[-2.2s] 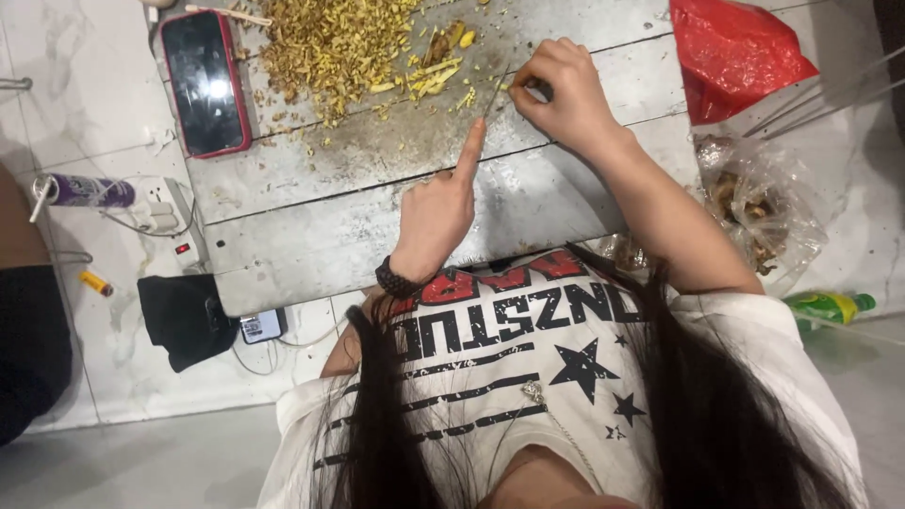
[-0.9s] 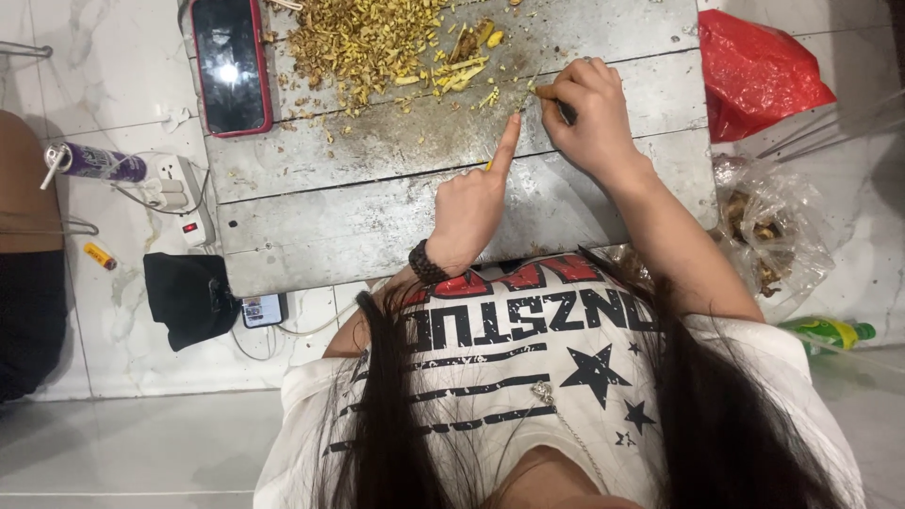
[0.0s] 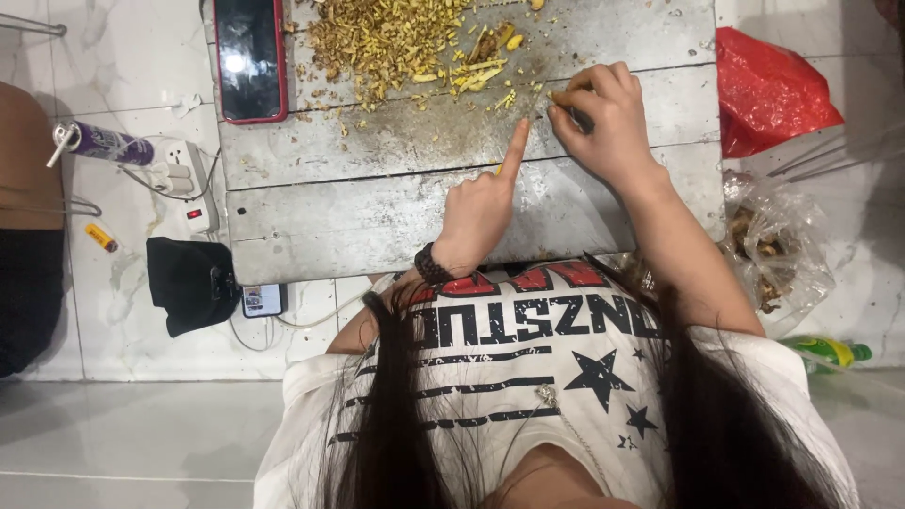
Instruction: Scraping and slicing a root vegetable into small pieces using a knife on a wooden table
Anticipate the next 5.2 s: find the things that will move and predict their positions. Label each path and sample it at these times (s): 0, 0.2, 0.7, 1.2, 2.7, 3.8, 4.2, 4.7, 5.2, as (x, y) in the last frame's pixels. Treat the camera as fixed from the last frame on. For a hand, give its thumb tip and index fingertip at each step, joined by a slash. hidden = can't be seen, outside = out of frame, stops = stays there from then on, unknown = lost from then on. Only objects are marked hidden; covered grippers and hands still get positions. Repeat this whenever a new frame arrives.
right hand: (550, 106)/(554, 100) (548, 108)/(552, 100) (556, 109)/(553, 99) (554, 116)/(552, 101) (556, 111)/(552, 104) (562, 102)/(560, 106) (558, 101)/(557, 102) (561, 102)/(557, 97) (556, 110)/(550, 82)

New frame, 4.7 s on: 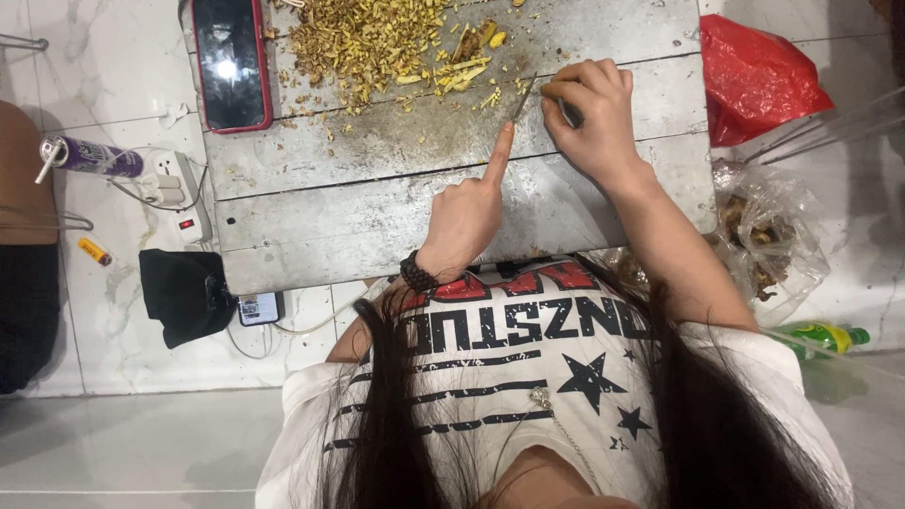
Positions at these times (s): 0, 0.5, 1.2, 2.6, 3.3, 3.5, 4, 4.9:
small knife with yellow handle: (513, 119) (513, 120) (516, 120) (495, 146) (438, 155) (460, 147) (481, 116) (347, 125)
left hand: (477, 200)/(507, 127) (475, 199)/(507, 128) (475, 200)/(510, 129) (485, 176)/(465, 139) (426, 191)/(419, 168) (453, 184)/(452, 145) (471, 170)/(471, 116) (361, 175)/(330, 131)
right hand: (544, 97)/(541, 93) (540, 105)/(533, 77) (545, 100)/(536, 78) (531, 124)/(509, 115) (533, 102)/(524, 72) (543, 87)/(536, 86) (562, 81)/(551, 72) (395, 98)/(400, 83)

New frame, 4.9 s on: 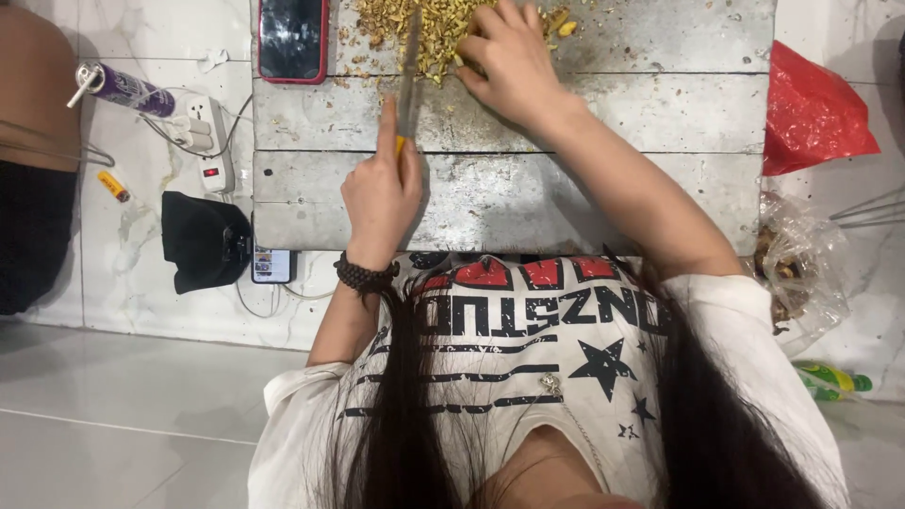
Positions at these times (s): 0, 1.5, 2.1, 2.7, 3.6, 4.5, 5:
small knife with yellow handle: (407, 92) (552, 113) (561, 96) (563, 102) stops
left hand: (412, 146)/(389, 96) (506, 180)/(545, 119) (515, 165)/(552, 104) (516, 168)/(556, 108) stops
right hand: (456, 72)/(463, 58) (588, 90)/(586, 94) (589, 90)/(585, 93) (589, 90)/(585, 92) (593, 91)/(588, 92) stops

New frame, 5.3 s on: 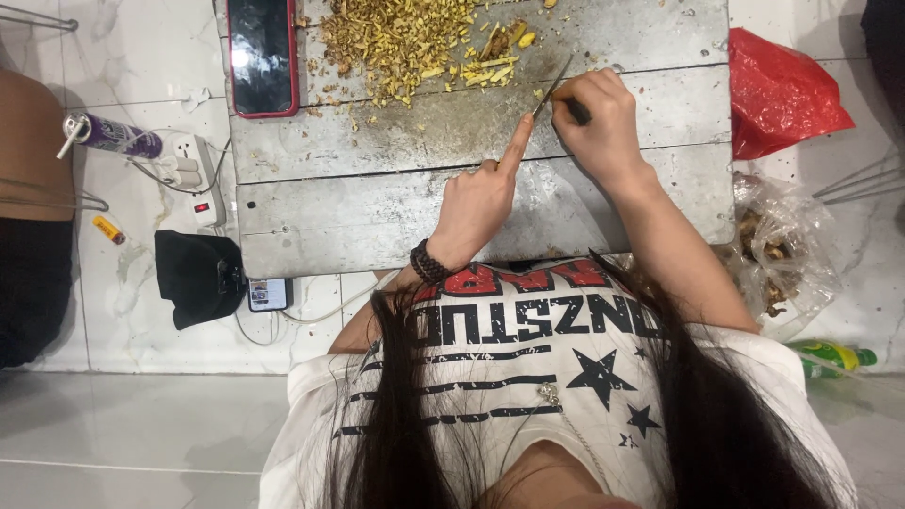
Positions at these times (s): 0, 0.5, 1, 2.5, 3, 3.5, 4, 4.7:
right hand: (563, 99)/(557, 103) (565, 104)/(570, 89) stops

